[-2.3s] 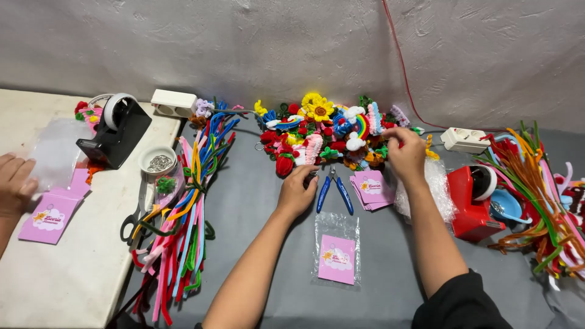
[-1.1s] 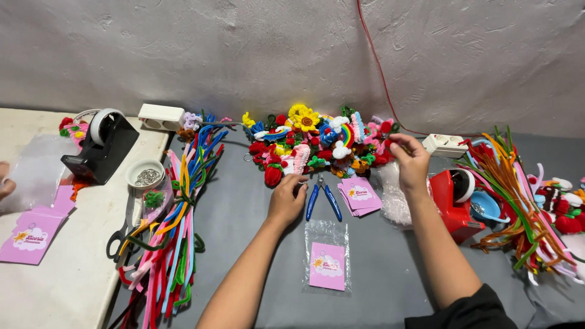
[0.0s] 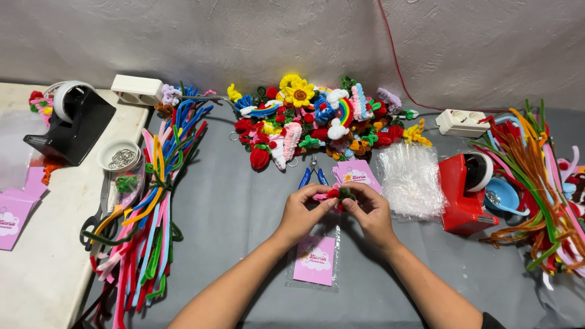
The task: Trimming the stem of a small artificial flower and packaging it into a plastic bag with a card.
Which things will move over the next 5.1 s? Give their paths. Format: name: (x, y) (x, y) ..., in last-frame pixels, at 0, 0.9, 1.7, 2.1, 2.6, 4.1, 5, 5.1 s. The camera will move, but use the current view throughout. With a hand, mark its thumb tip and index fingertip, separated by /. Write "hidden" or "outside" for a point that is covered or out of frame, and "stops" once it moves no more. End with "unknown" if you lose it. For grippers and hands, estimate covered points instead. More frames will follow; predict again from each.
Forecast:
small red, pink and green pipe-cleaner flower: (336, 196) (331, 196) (321, 188) (314, 193) (321, 195) (320, 194) (328, 199) (328, 201)
left hand: (337, 201)/(335, 191) (336, 199)/(333, 186) (314, 179)/(312, 177) (325, 187)/(317, 191) (306, 177)/(313, 192) (325, 188)/(324, 189) (331, 198)/(328, 191) (333, 199)/(329, 193)
right hand: (342, 200)/(342, 184) (337, 197)/(338, 191) (335, 184)/(335, 174) (325, 192)/(325, 190) (353, 177)/(337, 178) (358, 174)/(345, 189) (346, 179)/(342, 185) (341, 181)/(341, 183)

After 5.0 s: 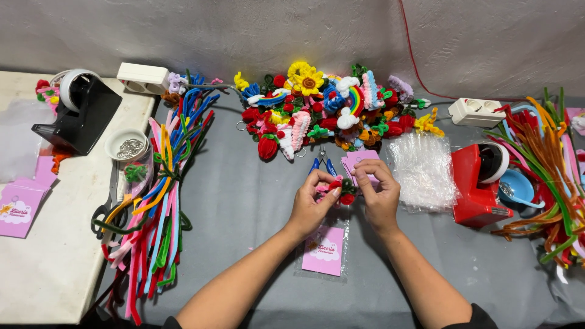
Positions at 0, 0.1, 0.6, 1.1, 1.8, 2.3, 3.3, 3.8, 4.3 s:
left hand: (341, 189)/(338, 182) (343, 190)/(340, 183) (342, 191)/(340, 184) (338, 187)/(337, 181) (312, 166)/(315, 176) (324, 170)/(328, 174) (335, 180)/(330, 183) (341, 187)/(332, 170) (339, 186)/(344, 170)
right hand: (357, 170)/(353, 176) (351, 172)/(352, 174) (351, 173)/(351, 177) (355, 175)/(348, 164) (343, 176)/(340, 173) (343, 175)/(339, 173) (348, 173)/(345, 172) stops

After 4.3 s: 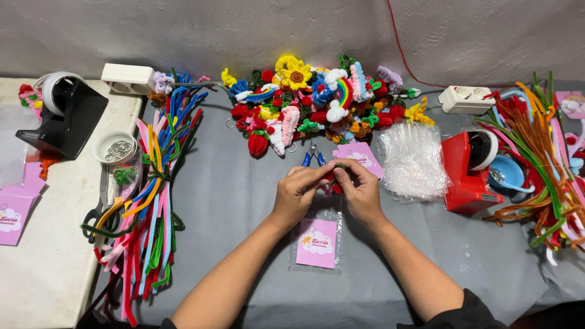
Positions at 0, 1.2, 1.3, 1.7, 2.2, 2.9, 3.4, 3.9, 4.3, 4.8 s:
small red, pink and green pipe-cleaner flower: (330, 183) (335, 177) (335, 177) (335, 178) (333, 182) (335, 184) (328, 178) (320, 173) (320, 179) (322, 174)
left hand: (329, 180)/(333, 163) (323, 178)/(332, 165) (325, 180)/(333, 165) (330, 184)/(332, 167) (329, 186)/(331, 178) (323, 182)/(327, 183) (321, 173)/(323, 157) (315, 168)/(314, 161) (317, 169)/(315, 161) (306, 162)/(312, 152)
right hand: (337, 168)/(330, 164) (330, 177)/(332, 156) (331, 176)/(334, 156) (329, 179)/(334, 158) (328, 187)/(334, 159) (328, 186)/(330, 162) (330, 177)/(335, 153) (338, 166)/(335, 152) (333, 168)/(327, 164) (331, 169)/(332, 158)

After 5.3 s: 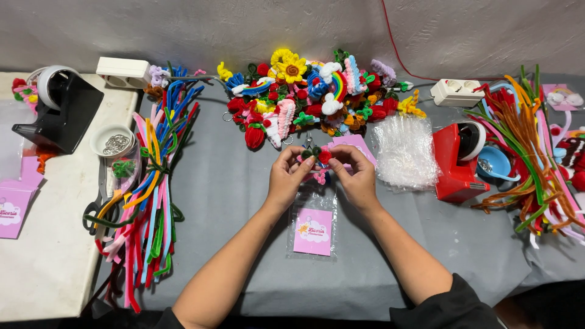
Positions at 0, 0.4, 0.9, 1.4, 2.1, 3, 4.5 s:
small red, pink and green pipe-cleaner flower: (317, 163) (315, 167) (315, 166) (316, 167) (314, 166) (322, 177) (316, 153)
left hand: (313, 158)/(310, 151) (312, 158)/(312, 157) (311, 158)/(311, 157) (313, 158)/(312, 155) (316, 157)/(315, 147) (320, 165)/(318, 159) (312, 159)/(300, 142)
right hand: (326, 158)/(328, 149) (321, 165)/(325, 163) (320, 167)/(324, 166) (322, 163)/(326, 164) (321, 163)/(324, 159) (327, 161)/(324, 162) (331, 157)/(328, 151)

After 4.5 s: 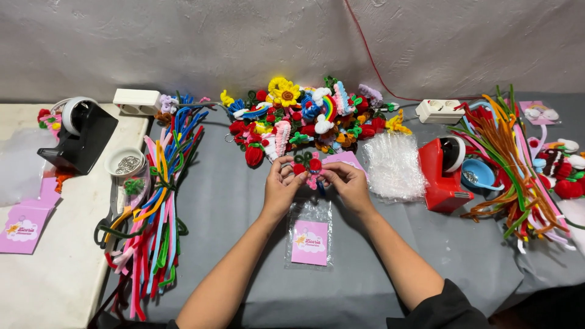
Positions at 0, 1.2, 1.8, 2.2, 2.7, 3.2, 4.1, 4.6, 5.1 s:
small red, pink and green pipe-cleaner flower: (309, 168) (317, 169) (310, 173) (313, 172) (317, 173) stops
left hand: (305, 174)/(294, 159) (319, 168)/(313, 161) (321, 171)/(315, 165) (320, 171)/(318, 164) (318, 166)/(318, 166) (322, 169)/(321, 171) (318, 171)/(315, 171) stops
right hand: (322, 171)/(319, 166) (327, 165)/(327, 155) (321, 173)/(319, 175) (325, 169)/(325, 165) (330, 167)/(328, 166) (325, 168)/(324, 167) (323, 171)/(325, 175) (320, 175)/(319, 165) (323, 170)/(323, 166)

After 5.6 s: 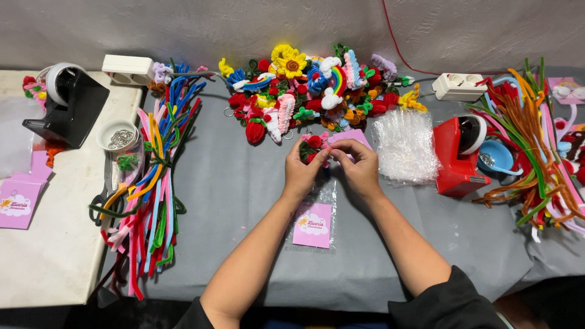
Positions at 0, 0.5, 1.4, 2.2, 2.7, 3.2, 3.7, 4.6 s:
left hand: (330, 149)/(319, 144) (334, 148)/(325, 151) (332, 149)/(324, 152) (317, 140)/(322, 151) (324, 141)/(319, 148) (326, 144)/(322, 146) (328, 147)/(324, 143) (334, 151)/(321, 141)
right hand: (329, 148)/(330, 144) (328, 149)/(328, 149) (332, 149)/(335, 158) (332, 144)/(328, 145) (331, 147)/(329, 140) (332, 147)/(332, 137) (334, 147)/(333, 163) (354, 142)/(340, 158)

